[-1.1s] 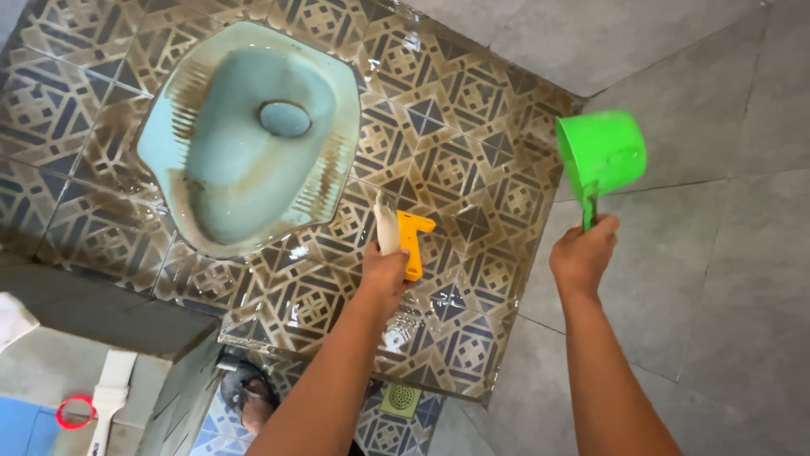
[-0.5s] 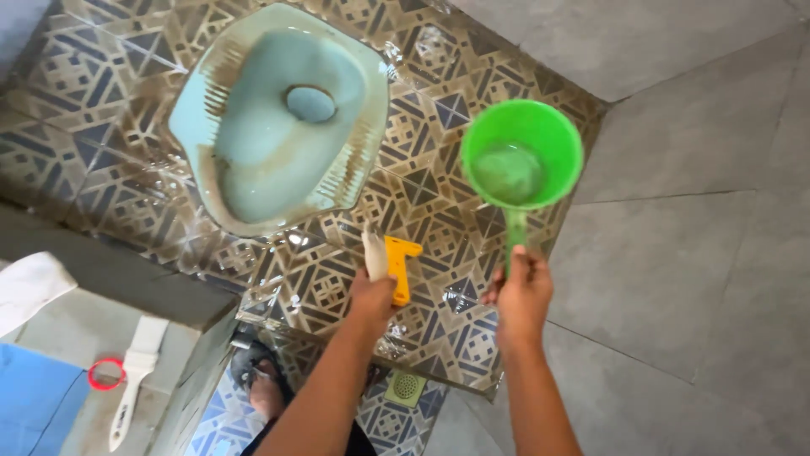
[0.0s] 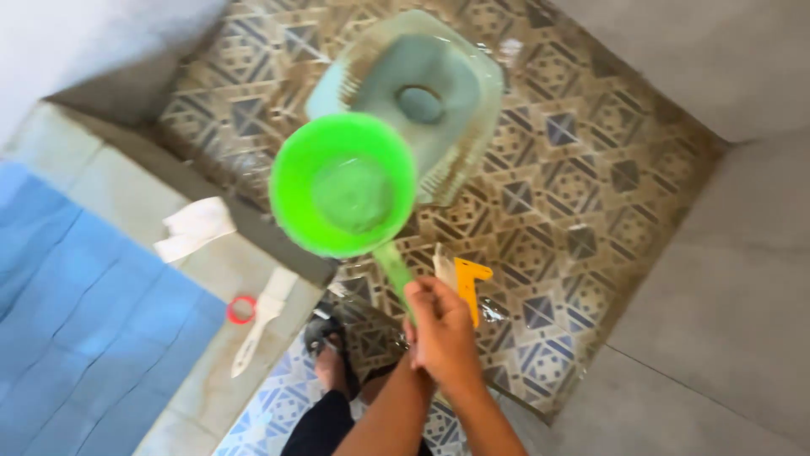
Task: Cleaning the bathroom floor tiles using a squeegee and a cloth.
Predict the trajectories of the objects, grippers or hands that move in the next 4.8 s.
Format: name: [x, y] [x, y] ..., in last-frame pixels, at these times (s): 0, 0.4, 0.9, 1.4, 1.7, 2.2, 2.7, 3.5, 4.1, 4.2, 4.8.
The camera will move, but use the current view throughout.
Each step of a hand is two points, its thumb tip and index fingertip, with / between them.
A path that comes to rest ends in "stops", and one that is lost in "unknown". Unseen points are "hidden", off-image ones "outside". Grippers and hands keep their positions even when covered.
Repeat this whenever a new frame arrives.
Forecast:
green plastic water dipper: [344, 187] [158, 391] [161, 417] [170, 391] stops
yellow T-shaped squeegee: [468, 288] [420, 306] [395, 287] [462, 299] [523, 301] [558, 249] [573, 249] [620, 279] [565, 258] [561, 265] [575, 288]
dirty beige sponge cloth: [444, 269] [395, 296] [369, 284] [435, 289] [494, 293] [523, 253] [528, 261] [538, 307] [540, 277] [535, 278] [532, 263]
left hand: [456, 304]/[452, 307] [414, 319]/[406, 306] [399, 307]/[379, 292] [456, 317]/[445, 302] [518, 320]/[508, 299] [561, 284]/[544, 260] [570, 296]/[548, 267] [625, 368]/[579, 311] [559, 309]/[543, 283] [553, 302]/[539, 282] [536, 277]/[526, 289]
right hand: [412, 288]/[404, 288] [232, 383]/[251, 389] [223, 359]/[232, 329] outside [640, 302]/[636, 305] [614, 272]/[617, 273] [617, 293]/[598, 283] [654, 356]/[605, 346] [577, 306]/[546, 303] [576, 306]/[546, 302] [573, 313]/[569, 315]

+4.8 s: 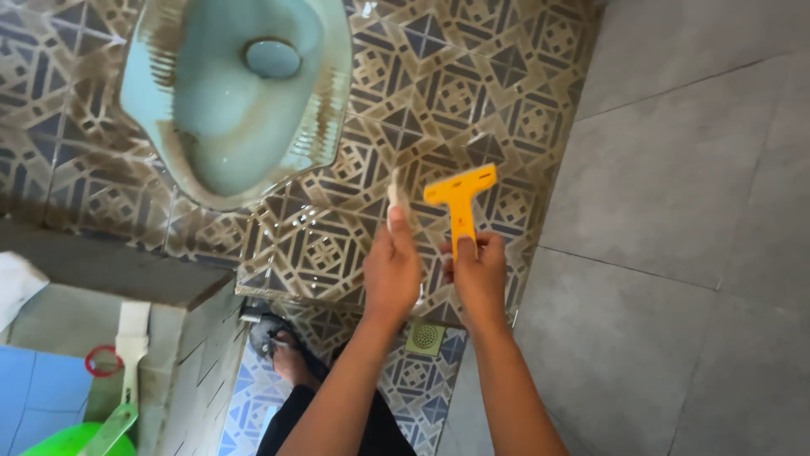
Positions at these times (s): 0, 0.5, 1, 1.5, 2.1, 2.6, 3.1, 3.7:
yellow T-shaped squeegee: [461, 206] [485, 218] [488, 195] [445, 202] [425, 214] [451, 262] [494, 234] [479, 214]
dirty beige sponge cloth: [396, 198] [433, 222] [452, 210] [391, 210] [371, 214] [364, 265] [435, 241] [443, 238]
left hand: [397, 212]/[407, 226] [446, 238]/[411, 234] [461, 230]/[428, 209] [406, 229]/[375, 208] [373, 237]/[358, 216] [362, 285]/[352, 266] [437, 260]/[423, 244] [447, 255]/[433, 241]
right hand: [464, 235]/[464, 237] [486, 243]/[500, 243] [479, 225]/[500, 213] [430, 235]/[453, 228] [408, 241]/[419, 243] [439, 282]/[442, 287] [489, 245]/[486, 254] [477, 232]/[473, 235]

